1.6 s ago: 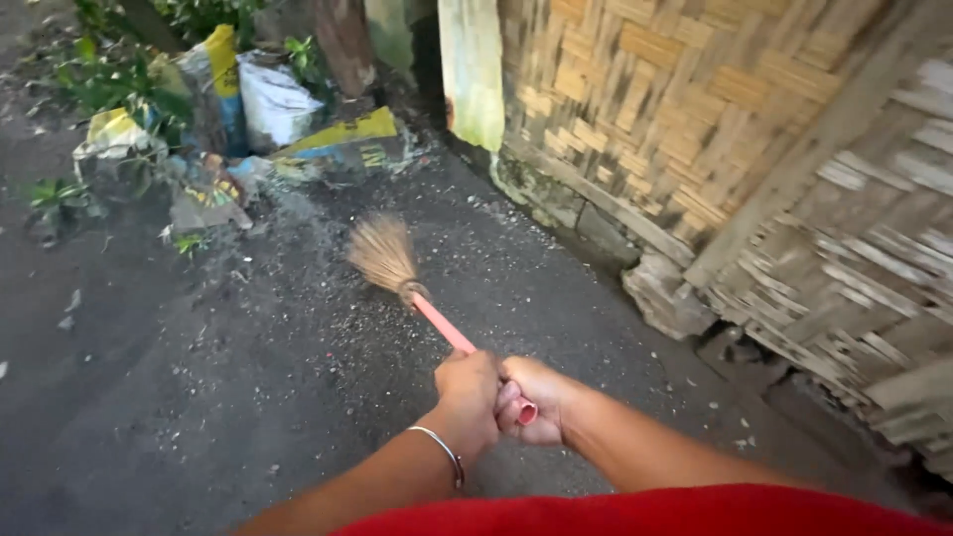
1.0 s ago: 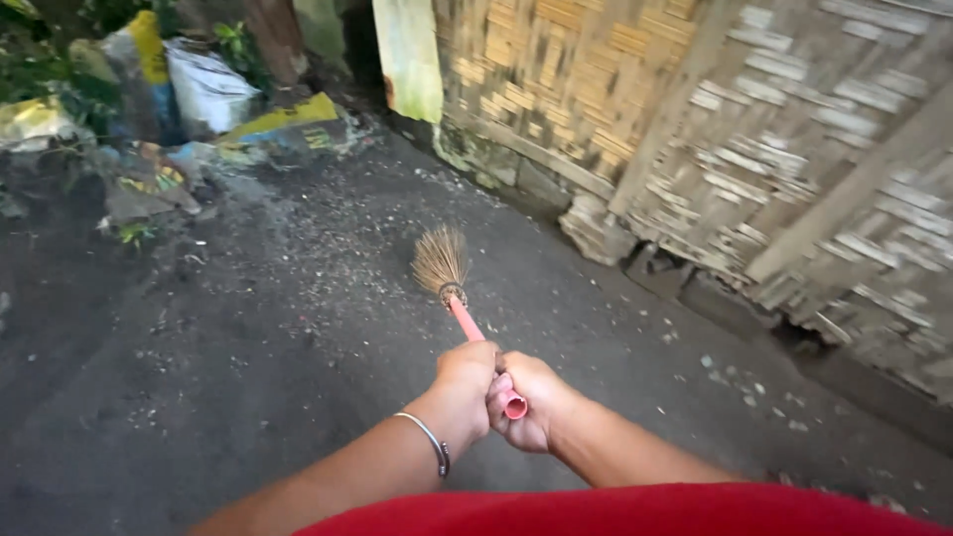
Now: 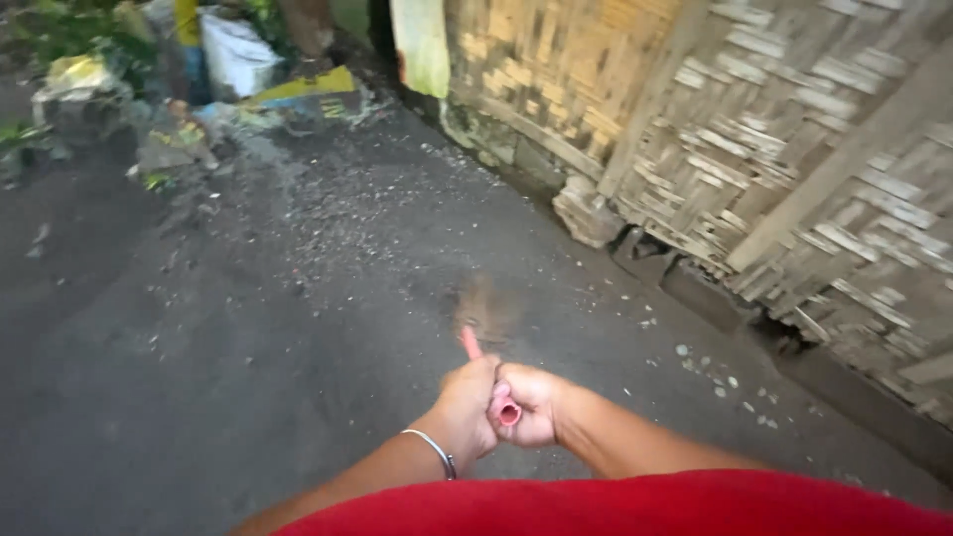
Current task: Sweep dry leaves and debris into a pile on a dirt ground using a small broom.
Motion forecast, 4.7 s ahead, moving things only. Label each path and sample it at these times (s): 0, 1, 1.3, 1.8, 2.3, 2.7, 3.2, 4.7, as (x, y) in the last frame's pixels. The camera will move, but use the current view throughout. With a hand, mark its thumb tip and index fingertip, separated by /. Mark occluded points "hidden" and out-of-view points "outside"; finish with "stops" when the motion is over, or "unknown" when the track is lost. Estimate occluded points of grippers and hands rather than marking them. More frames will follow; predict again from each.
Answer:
small stick broom with pink handle: (469, 335) (220, 251) (206, 221) (150, 228) (285, 246) (186, 225) (356, 215) (276, 140)
left hand: (498, 358)/(503, 368) (246, 282)/(251, 287) (195, 286)/(203, 282) (181, 260)/(182, 262) (259, 288)/(255, 293) (239, 260)/(240, 264) (344, 258)/(339, 267) (335, 164)/(330, 174)
right hand: (485, 381)/(487, 375) (247, 306)/(239, 303) (203, 302)/(193, 309) (182, 287)/(179, 284) (235, 291)/(232, 289) (243, 287)/(244, 284) (326, 267)/(323, 268) (336, 189)/(333, 186)

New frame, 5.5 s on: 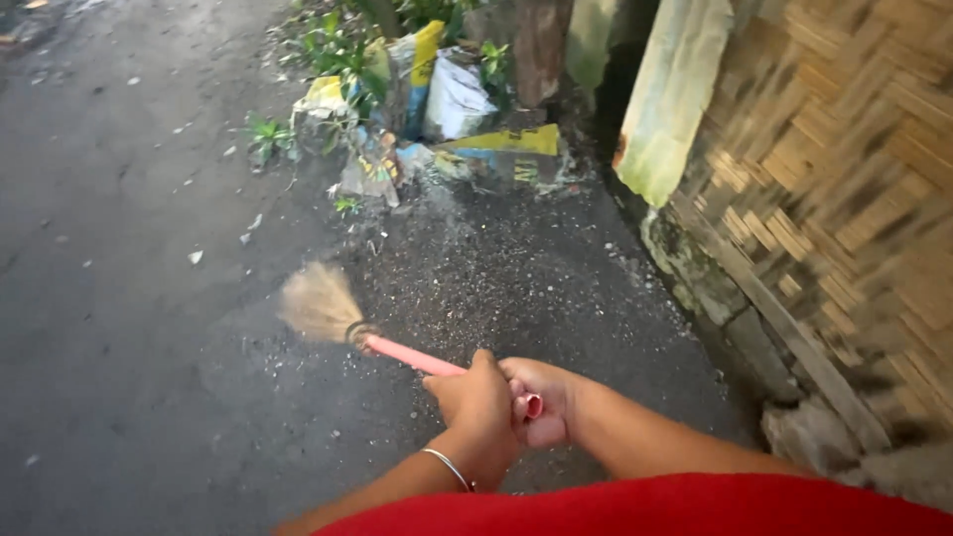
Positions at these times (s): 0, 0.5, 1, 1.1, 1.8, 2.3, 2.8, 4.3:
small stick broom with pink handle: (374, 342) (505, 343) (469, 438) (457, 524) (594, 361) (618, 358) (669, 255) (663, 356)
left hand: (482, 354)/(452, 372) (577, 323)/(585, 330) (559, 417)/(570, 422) (550, 457)/(559, 461) (667, 397)/(681, 411) (698, 330)/(706, 335) (740, 282)/(750, 293) (741, 325)/(756, 321)
right hand: (484, 377)/(490, 383) (566, 345)/(560, 343) (549, 439)/(553, 444) (539, 474)/(553, 470) (647, 421)/(648, 427) (683, 344)/(700, 340) (712, 302)/(726, 309) (727, 333)/(748, 326)

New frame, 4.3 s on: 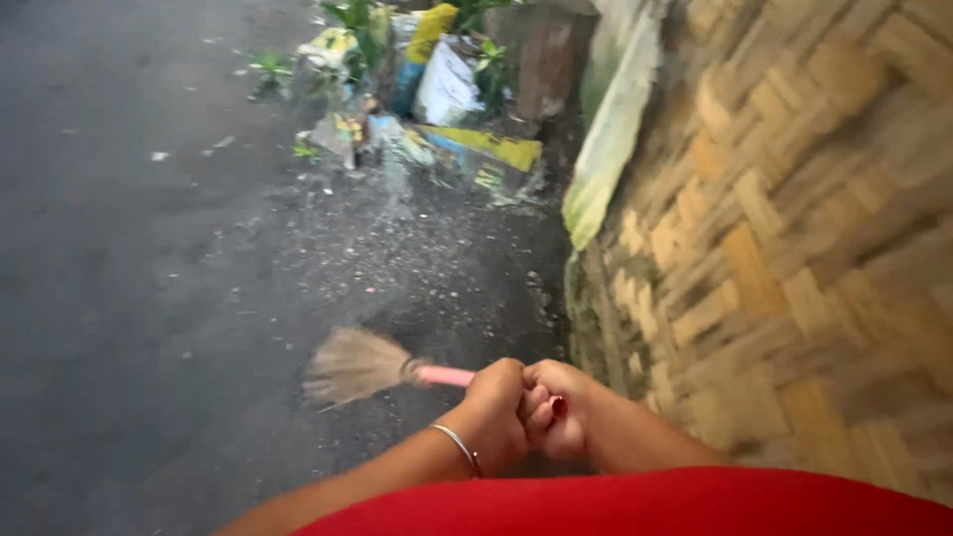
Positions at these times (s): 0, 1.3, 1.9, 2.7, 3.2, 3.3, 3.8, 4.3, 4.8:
small stick broom with pink handle: (426, 374) (492, 276) (364, 297) (274, 262) (344, 195) (326, 179) (203, 267) (307, 161) (247, 216)
left hand: (523, 378)/(534, 380) (496, 346)/(489, 365) (416, 301)/(419, 308) (337, 271)/(343, 281) (327, 244)/(326, 253) (305, 235)/(306, 243) (274, 244)/(271, 257) (279, 214)/(279, 225) (311, 213)/(310, 219)
right hand: (509, 381)/(522, 381) (480, 362)/(481, 371) (411, 314)/(408, 315) (342, 287)/(337, 289) (323, 259)/(310, 262) (309, 255)/(298, 259) (272, 271)/(263, 271) (282, 240)/(276, 239) (303, 226)/(296, 225)

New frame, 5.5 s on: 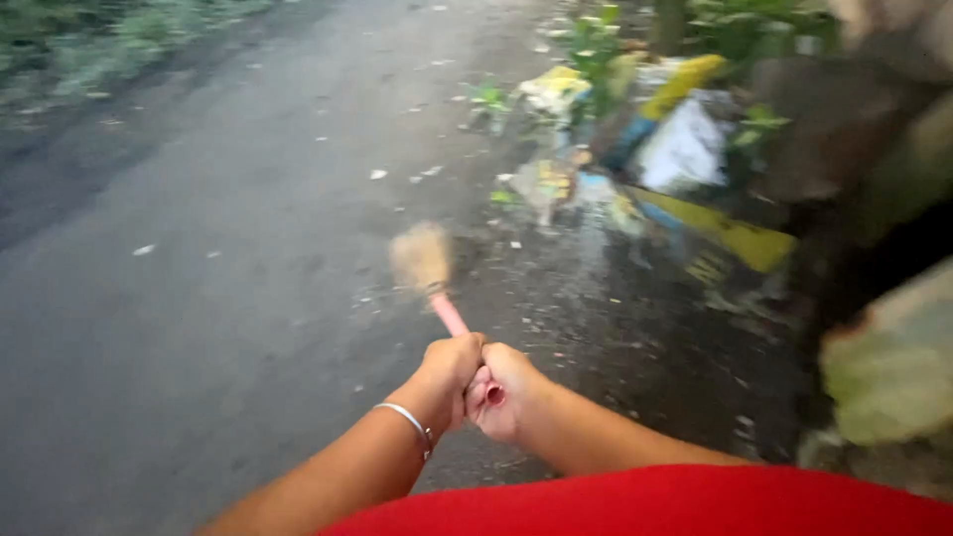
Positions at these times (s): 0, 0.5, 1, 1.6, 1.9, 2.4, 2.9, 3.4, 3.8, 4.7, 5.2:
small stick broom with pink handle: (439, 301) (585, 291) (336, 274) (343, 255) (344, 223) (333, 262) (379, 197) (400, 202) (362, 170) (340, 241) (386, 261)
left hand: (483, 340)/(491, 359) (538, 345)/(528, 355) (394, 283)/(385, 306) (351, 282)/(329, 290) (323, 276)/(318, 286) (352, 287)/(343, 299) (381, 241)/(381, 254) (405, 223)/(395, 233) (362, 183)/(367, 201) (183, 217)/(203, 224) (109, 324)/(142, 315)
right hand: (475, 352)/(471, 355) (521, 350)/(512, 351) (382, 301)/(374, 304) (335, 285)/(328, 283) (328, 286)/(318, 292) (350, 294)/(342, 293) (381, 253)/(374, 256) (391, 227)/(382, 224) (367, 218)/(362, 224) (379, 205)/(380, 200) (383, 254)/(390, 251)

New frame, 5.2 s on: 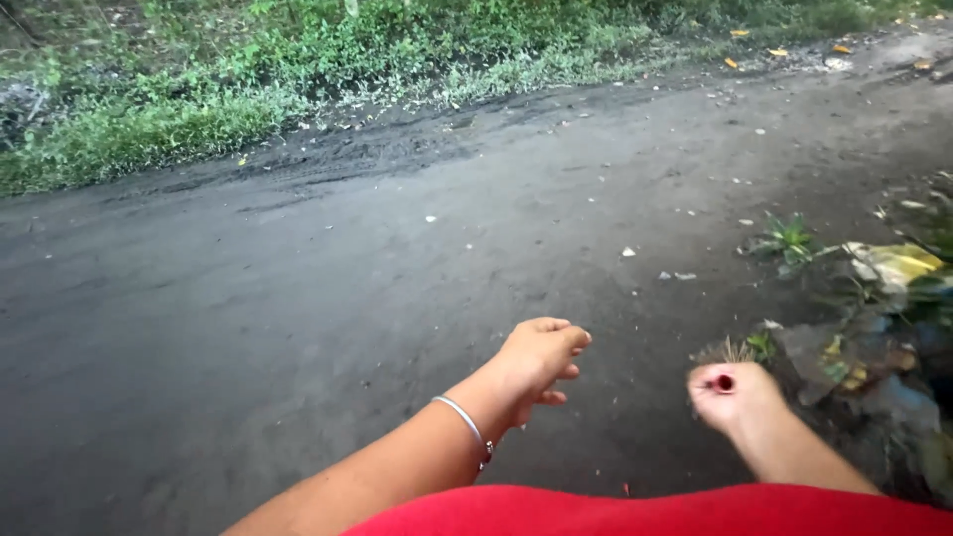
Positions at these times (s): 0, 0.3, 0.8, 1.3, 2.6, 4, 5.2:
small stick broom with pink handle: (721, 375) (717, 418) outside outside outside outside outside
left hand: (587, 341)/(584, 338) (628, 439)/(626, 430) outside outside outside outside outside
right hand: (720, 367)/(732, 369) (746, 452)/(723, 416) outside outside outside outside outside

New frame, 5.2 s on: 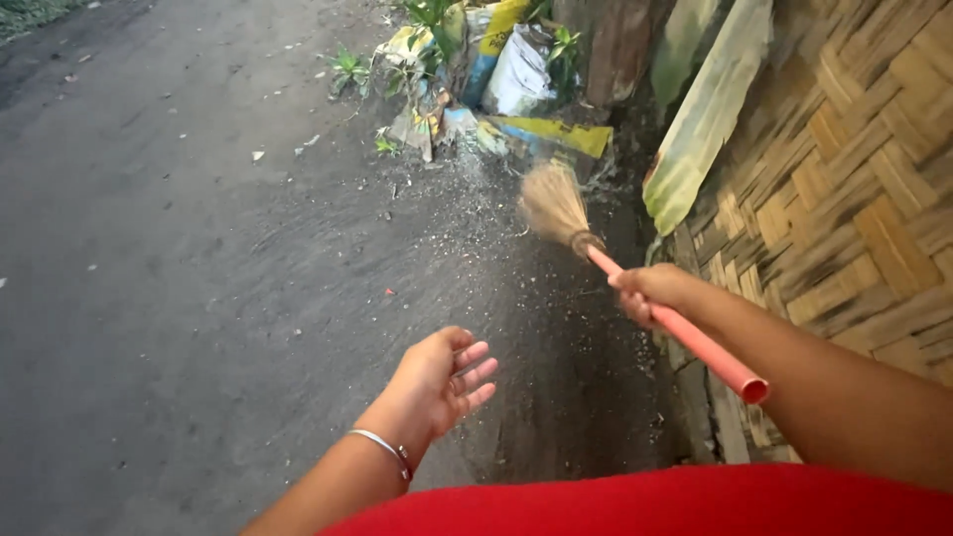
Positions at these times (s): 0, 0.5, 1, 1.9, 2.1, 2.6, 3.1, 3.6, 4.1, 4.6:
small stick broom with pink handle: (596, 255) (526, 246) (473, 158) (468, 155) (494, 175) (531, 188) (532, 169) (559, 256) (559, 274) (551, 302)
left hand: (463, 336)/(472, 339) (422, 276)/(431, 279) (421, 175)/(424, 174) (424, 122)/(430, 129) (414, 110)/(421, 120) (432, 114)/(437, 124) (435, 112)/(441, 123) (442, 155)/(447, 166) (428, 196)/(433, 207) (436, 214)/(445, 228)
right hand: (613, 282)/(629, 288) (548, 259)/(558, 260) (492, 169)/(492, 173) (486, 161)/(481, 163) (509, 182)/(504, 185) (537, 192)/(537, 191) (565, 201)/(569, 203) (562, 220)/(564, 222) (563, 270)/(560, 276) (559, 313)/(565, 313)

